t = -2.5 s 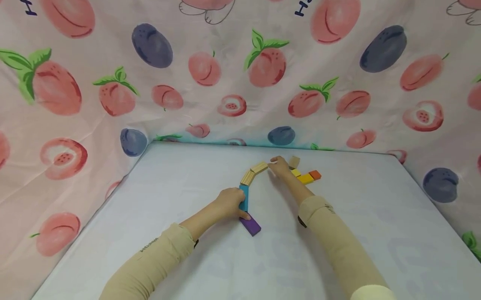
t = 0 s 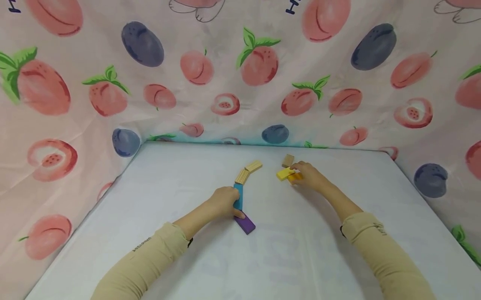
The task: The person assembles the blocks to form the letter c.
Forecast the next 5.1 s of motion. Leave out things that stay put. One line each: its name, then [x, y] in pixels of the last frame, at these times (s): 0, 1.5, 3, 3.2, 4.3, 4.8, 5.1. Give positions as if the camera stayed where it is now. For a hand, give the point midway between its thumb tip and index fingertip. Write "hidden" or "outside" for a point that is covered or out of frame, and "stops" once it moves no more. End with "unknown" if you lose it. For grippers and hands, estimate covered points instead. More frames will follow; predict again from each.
golden yellow rectangular block: [295, 178] [296, 183] [276, 216] [273, 219] [268, 232] stops
right hand: [293, 176] [298, 186] [278, 217] [275, 222] [268, 233] stops

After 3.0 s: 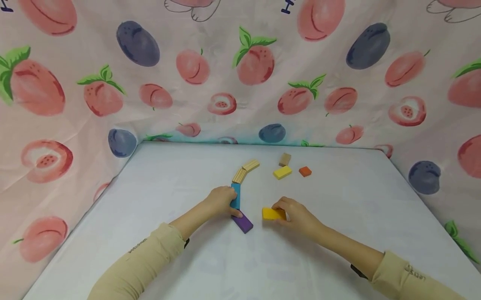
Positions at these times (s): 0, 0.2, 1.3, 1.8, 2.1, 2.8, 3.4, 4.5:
golden yellow rectangular block: [274, 214] [271, 218] [265, 231] stops
right hand: [276, 215] [272, 220] [266, 232] [265, 233] [265, 234] [264, 234] [264, 235] [266, 225]

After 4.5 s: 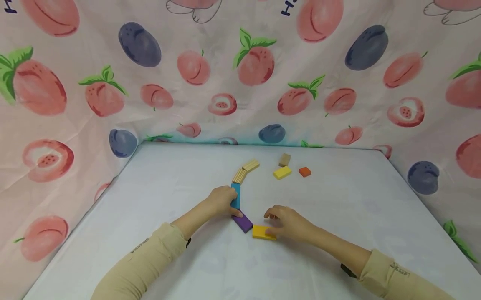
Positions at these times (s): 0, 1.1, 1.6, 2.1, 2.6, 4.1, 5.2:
gray-brown wooden block: [285, 160] [285, 160] [285, 160] [284, 160] [282, 162] [266, 156] [272, 160]
right hand: [266, 225] [281, 180] [287, 163] [287, 156] [285, 159] [268, 157] [276, 158]

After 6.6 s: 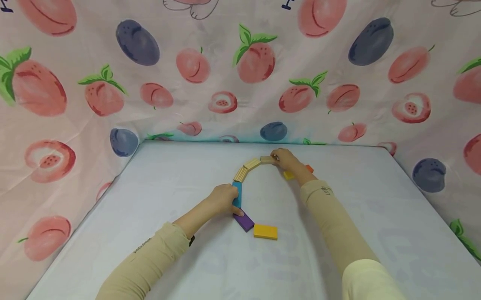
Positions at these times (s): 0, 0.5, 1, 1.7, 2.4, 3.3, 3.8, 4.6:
right hand: [272, 159] [274, 157] [276, 160] [256, 162] [264, 159] [269, 161] [281, 161] [293, 171]

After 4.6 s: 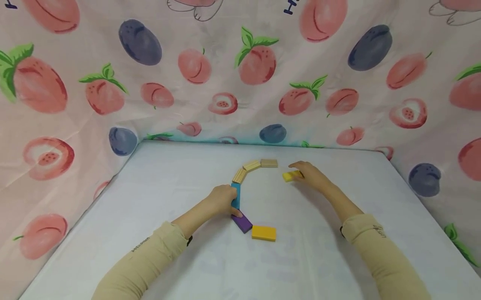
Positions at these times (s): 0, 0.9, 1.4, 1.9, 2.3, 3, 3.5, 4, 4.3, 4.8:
light yellow rectangular block: [292, 176] [293, 176] [292, 176] [293, 179] [293, 184] [292, 206] [289, 222] [289, 227] stops
right hand: [292, 173] [292, 176] [294, 176] [295, 178] [295, 184] [295, 207] [291, 222] [292, 228] stops

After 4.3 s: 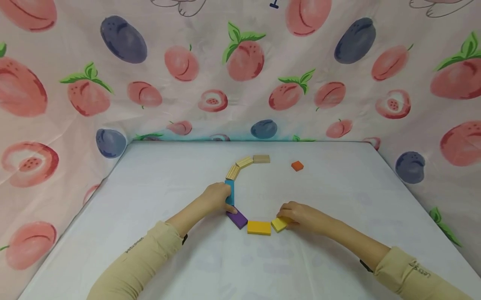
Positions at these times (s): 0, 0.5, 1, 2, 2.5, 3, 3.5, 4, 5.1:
right hand: [284, 223] [283, 224] [280, 222] [294, 186] [299, 173] [300, 164] [298, 167] [300, 165] [297, 163]

